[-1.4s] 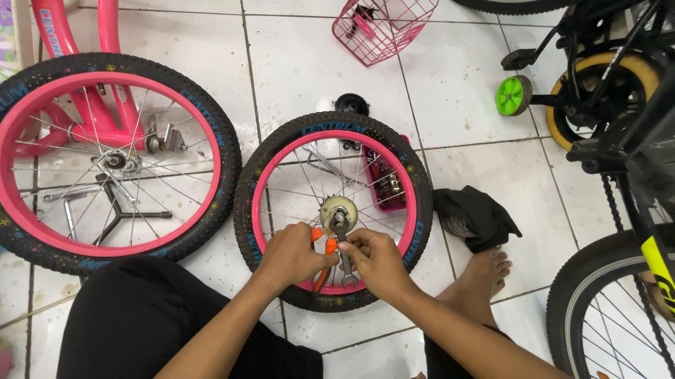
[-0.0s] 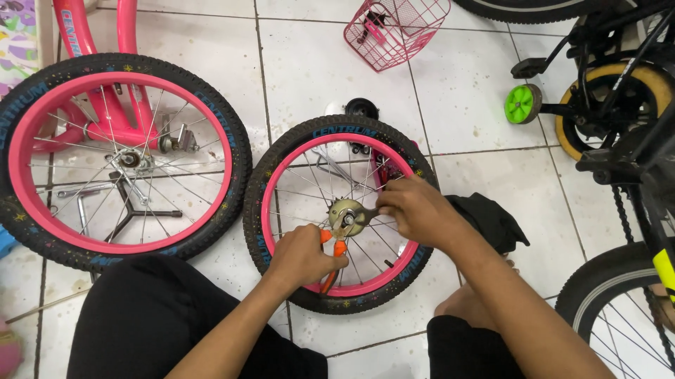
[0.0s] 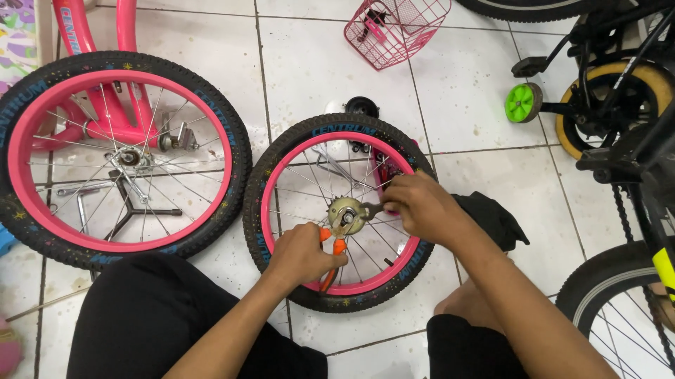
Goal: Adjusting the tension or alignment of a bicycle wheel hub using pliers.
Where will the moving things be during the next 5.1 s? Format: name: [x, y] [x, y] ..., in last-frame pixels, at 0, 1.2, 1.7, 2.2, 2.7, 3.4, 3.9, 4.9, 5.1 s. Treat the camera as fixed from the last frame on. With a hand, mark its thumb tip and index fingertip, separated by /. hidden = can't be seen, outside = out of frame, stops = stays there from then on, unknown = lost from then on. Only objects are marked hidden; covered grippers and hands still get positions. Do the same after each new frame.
flat metal wrench: [381, 207] [363, 226] [354, 230] [354, 226] [360, 222] [355, 251] [363, 240] [361, 165] [387, 167]
right hand: [384, 203]/[385, 206] [349, 232]/[351, 222] [348, 236]/[357, 222] [348, 233]/[363, 223] [343, 237]/[357, 216] [351, 250]/[347, 256] [360, 238]/[355, 245] [376, 159]/[363, 159] [382, 177]/[381, 176]

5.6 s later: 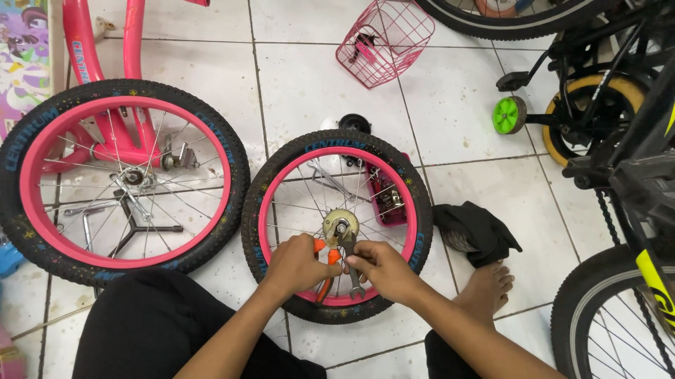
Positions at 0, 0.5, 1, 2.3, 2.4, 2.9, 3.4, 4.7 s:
flat metal wrench: [352, 265] [349, 260] [371, 229] [354, 264] [351, 260] [357, 249] [368, 214] [347, 265]
right hand: [349, 260]/[349, 264] [347, 252]/[347, 259] [367, 229]/[376, 233] [353, 267]/[353, 265] [349, 261]/[352, 262] [356, 250]/[356, 265] [362, 211]/[370, 209] [343, 274]/[349, 275]

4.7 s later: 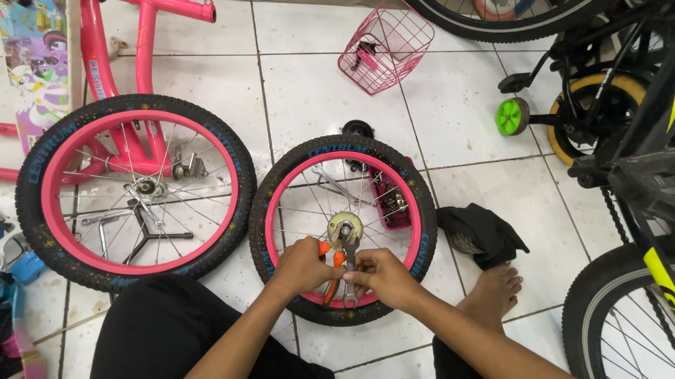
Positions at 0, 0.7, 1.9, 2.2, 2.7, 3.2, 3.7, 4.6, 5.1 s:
flat metal wrench: [350, 270] [351, 261] [358, 192] [387, 192] [359, 265] [359, 252] [356, 218] [354, 267] [349, 262]
right hand: [347, 279]/[352, 279] [347, 261]/[354, 272] [360, 196]/[364, 192] [387, 200]/[388, 198] [357, 267]/[360, 268] [354, 257]/[356, 256] [360, 217]/[358, 213] [354, 267]/[353, 267] [348, 257]/[349, 257]

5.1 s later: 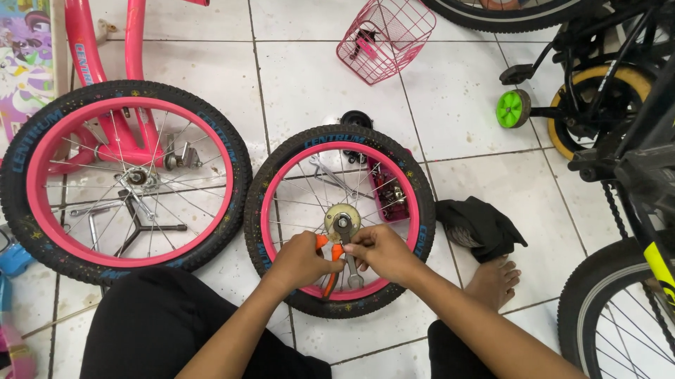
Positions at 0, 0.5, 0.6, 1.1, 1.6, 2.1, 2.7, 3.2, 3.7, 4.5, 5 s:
flat metal wrench: [350, 255] [367, 237] [370, 230] [376, 199] [368, 255] [363, 225] [364, 226] [364, 223] [383, 223] [367, 225] [368, 229]
right hand: [349, 250]/[350, 250] [363, 240]/[365, 244] [366, 234]/[369, 236] [377, 202]/[376, 194] [362, 251]/[361, 250] [337, 231]/[347, 225] [343, 232]/[357, 204] [337, 232]/[356, 204] [354, 246]/[366, 209] [337, 232]/[356, 205] [338, 240]/[357, 209]

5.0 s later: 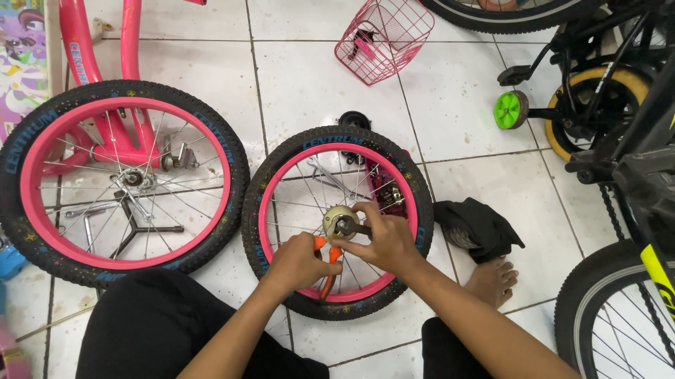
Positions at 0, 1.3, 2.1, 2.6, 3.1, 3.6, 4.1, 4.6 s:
right hand: [335, 240]/[354, 210] [352, 235]/[359, 214] [336, 237]/[352, 213] [364, 229]/[362, 214] [335, 234]/[350, 216] [338, 237]/[352, 219] [345, 240]/[351, 225] [340, 243]/[348, 220]

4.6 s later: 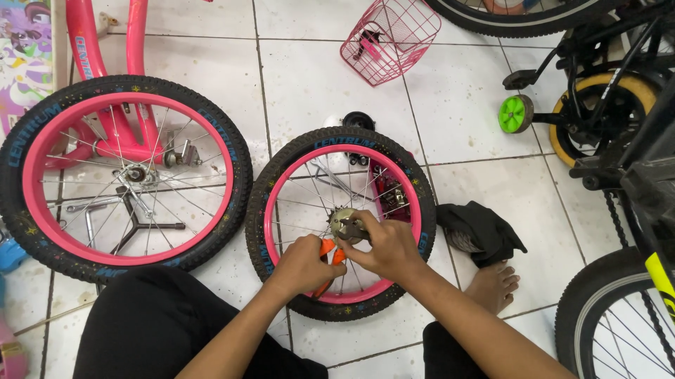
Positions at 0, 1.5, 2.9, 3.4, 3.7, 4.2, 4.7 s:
right hand: [344, 242]/[353, 219] [346, 238]/[354, 226] [341, 238]/[361, 226] [343, 233]/[361, 226] [338, 240]/[354, 221] [345, 236]/[365, 226] [345, 235]/[358, 226]

